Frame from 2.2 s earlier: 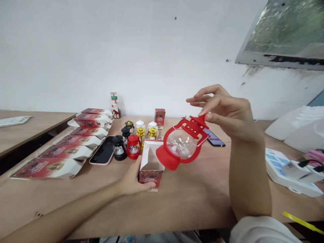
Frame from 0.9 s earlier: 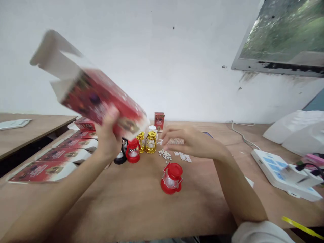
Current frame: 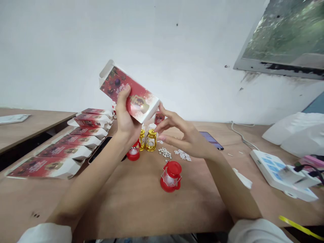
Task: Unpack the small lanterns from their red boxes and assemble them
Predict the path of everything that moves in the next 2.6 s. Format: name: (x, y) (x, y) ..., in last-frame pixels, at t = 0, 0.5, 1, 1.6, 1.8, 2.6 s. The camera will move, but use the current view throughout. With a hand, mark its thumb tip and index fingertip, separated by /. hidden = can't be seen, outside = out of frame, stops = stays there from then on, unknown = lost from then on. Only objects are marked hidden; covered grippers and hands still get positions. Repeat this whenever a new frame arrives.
red Christmas lantern box: (130, 95) (138, 97) (130, 91) (141, 103) (143, 106) (147, 109)
left hand: (130, 86)/(139, 90) (142, 93)/(145, 98) unknown
right hand: (162, 137)/(155, 107) (167, 128)/(165, 126) (165, 134)/(161, 128) (163, 131)/(161, 126) (163, 132)/(161, 127) (168, 129)/(166, 128)

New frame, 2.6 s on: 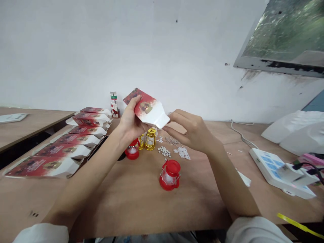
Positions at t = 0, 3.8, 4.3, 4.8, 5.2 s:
red plastic lantern: (170, 175) (170, 175) (170, 175) (170, 175) (156, 176)
wire lantern handle: (178, 178) (178, 178) (178, 178) (165, 182) (156, 185)

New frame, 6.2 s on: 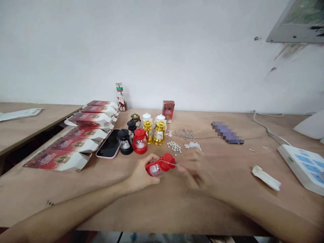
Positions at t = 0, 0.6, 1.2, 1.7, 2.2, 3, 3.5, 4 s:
red plastic lantern: (159, 166) (163, 172) (163, 175) (158, 164) (162, 161) (152, 169) stops
wire lantern handle: (170, 163) (167, 159) (164, 166) (179, 157) hidden hidden hidden hidden
left hand: (162, 180)/(160, 167) (159, 185)/(160, 171) (160, 189)/(161, 173) (163, 179)/(159, 164) (159, 172)/(152, 160) (157, 173)/(155, 153) (156, 171)/(159, 158) (158, 172)/(158, 161)
right hand: (179, 164)/(175, 169) (173, 151)/(173, 158) (165, 155)/(166, 160) (176, 142)/(176, 149) (187, 124)/(186, 127) (162, 169)/(159, 166) stops

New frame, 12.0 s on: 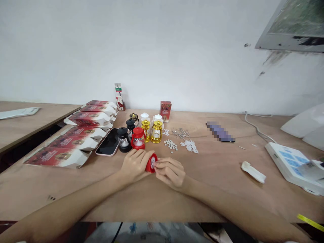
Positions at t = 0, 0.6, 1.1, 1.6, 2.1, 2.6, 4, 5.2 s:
right hand: (155, 169)/(157, 177) (168, 153)/(169, 159) (170, 146)/(170, 150) (157, 165)/(154, 166) (157, 163)/(155, 166) (157, 164)/(157, 168) (156, 166)/(154, 164) (157, 162)/(155, 163)

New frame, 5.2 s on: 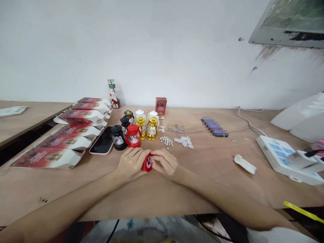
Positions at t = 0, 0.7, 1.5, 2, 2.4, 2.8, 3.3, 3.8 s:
red plastic lantern: (147, 163) (147, 161) (147, 162) (146, 161) (147, 161) (147, 162) (148, 162) (149, 155)

